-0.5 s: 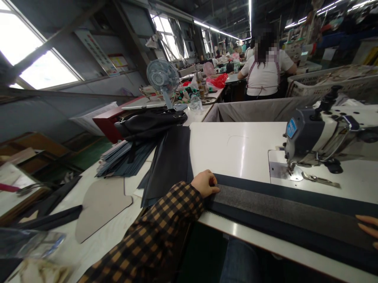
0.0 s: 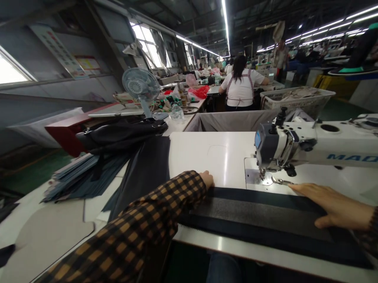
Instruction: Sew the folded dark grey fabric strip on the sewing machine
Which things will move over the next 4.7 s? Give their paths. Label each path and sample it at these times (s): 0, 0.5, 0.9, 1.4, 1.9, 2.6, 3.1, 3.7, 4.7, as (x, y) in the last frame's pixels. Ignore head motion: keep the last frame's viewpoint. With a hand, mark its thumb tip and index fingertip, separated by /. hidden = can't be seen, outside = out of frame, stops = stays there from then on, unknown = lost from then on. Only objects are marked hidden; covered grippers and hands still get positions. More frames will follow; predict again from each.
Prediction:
wide dark grey fabric strip: (263, 219) (257, 225) (233, 238) (273, 239) (263, 208) (269, 221) (268, 223) (268, 217) (269, 219)
lighter grey lining strip: (263, 215) (257, 226) (226, 238) (261, 197) (265, 185) hidden hidden hidden hidden
right hand: (316, 221)/(295, 189) (327, 232)/(309, 222) (298, 260)/(289, 257) (288, 226)/(278, 205) (277, 208)/(269, 191) (278, 209)/(270, 189) (278, 210)/(270, 190) (274, 207)/(268, 189) (274, 205)/(268, 190)

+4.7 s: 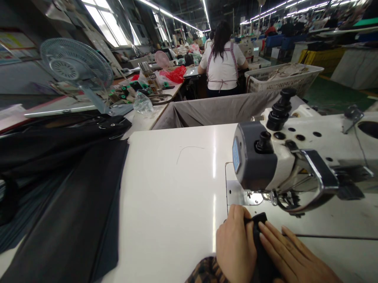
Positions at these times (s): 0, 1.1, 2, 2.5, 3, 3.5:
wide dark grey fabric strip: (263, 258) outside outside outside outside outside
left hand: (247, 225)/(251, 221) (255, 228)/(257, 229) outside/(258, 248) (273, 277)/(267, 240) (262, 258)/(258, 221) (257, 233)/(256, 206)
right hand: (273, 271)/(262, 240) outside/(266, 254) outside/(273, 266) outside/(271, 260) (285, 273)/(265, 240) (274, 243)/(258, 216)

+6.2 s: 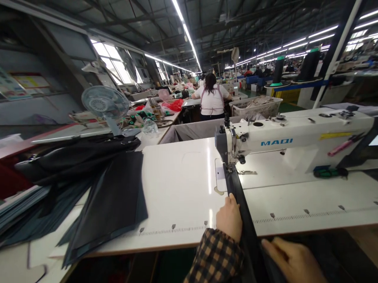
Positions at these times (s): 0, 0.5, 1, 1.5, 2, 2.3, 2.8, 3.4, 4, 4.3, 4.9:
wide dark grey fabric strip: (246, 224) (240, 205) (236, 198) (234, 198) (235, 200) (235, 198) (234, 195) (233, 193) (237, 193) (238, 193) (239, 195)
left hand: (236, 206)/(232, 196) (231, 205)/(231, 190) (230, 199)/(231, 189) (230, 189)/(233, 190) (231, 197)/(230, 178) (231, 197)/(231, 177) (229, 190)/(231, 174) (228, 182)/(231, 172) (230, 186)/(231, 176) stops
right hand: (264, 233)/(267, 243) (243, 203)/(233, 187) (241, 202)/(233, 187) (241, 196)/(233, 182) (240, 197)/(233, 182) (240, 196)/(233, 182) (237, 190)/(230, 177) (235, 185)/(229, 173) (236, 189)/(230, 176) (242, 188)/(235, 175) (240, 190)/(231, 178)

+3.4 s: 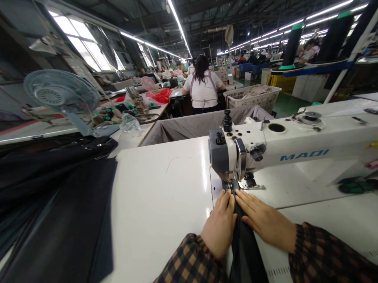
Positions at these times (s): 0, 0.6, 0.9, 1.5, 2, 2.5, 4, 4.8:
wide dark grey fabric strip: (243, 236) (250, 238) (252, 238) (253, 242) (251, 238) (245, 233) (251, 236) (247, 230)
left hand: (235, 215)/(238, 198) (240, 227)/(238, 203) (242, 221)/(237, 204) (241, 222)/(238, 204) (236, 208)/(236, 194) (242, 255)/(241, 226) (240, 222)/(237, 201) (237, 212)/(234, 195)
right hand: (245, 219)/(235, 199) (248, 227)/(238, 206) (256, 227)/(245, 205) (253, 229)/(239, 210) (248, 222)/(237, 204) (252, 239)/(241, 218) (252, 230)/(238, 212) (245, 220)/(234, 202)

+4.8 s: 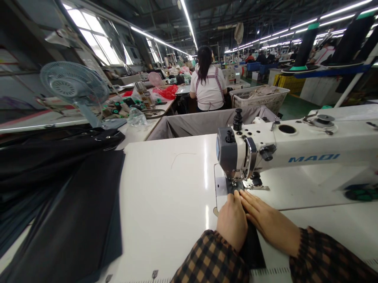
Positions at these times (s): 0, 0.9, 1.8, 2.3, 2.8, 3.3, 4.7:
wide dark grey fabric strip: (249, 226) (242, 211) (242, 212) (243, 212) (242, 212) (240, 207) (240, 206)
left hand: (240, 208)/(238, 192) (239, 208)/(239, 195) (238, 215)/(238, 217) (238, 224)/(239, 196) (238, 223)/(241, 202) (242, 236)/(241, 211) (238, 216)/(244, 204)
right hand: (248, 216)/(238, 199) (248, 237)/(240, 210) (255, 240)/(244, 222) (256, 216)/(244, 199) (251, 217)/(239, 201) (249, 229)/(241, 208) (252, 235)/(242, 228)

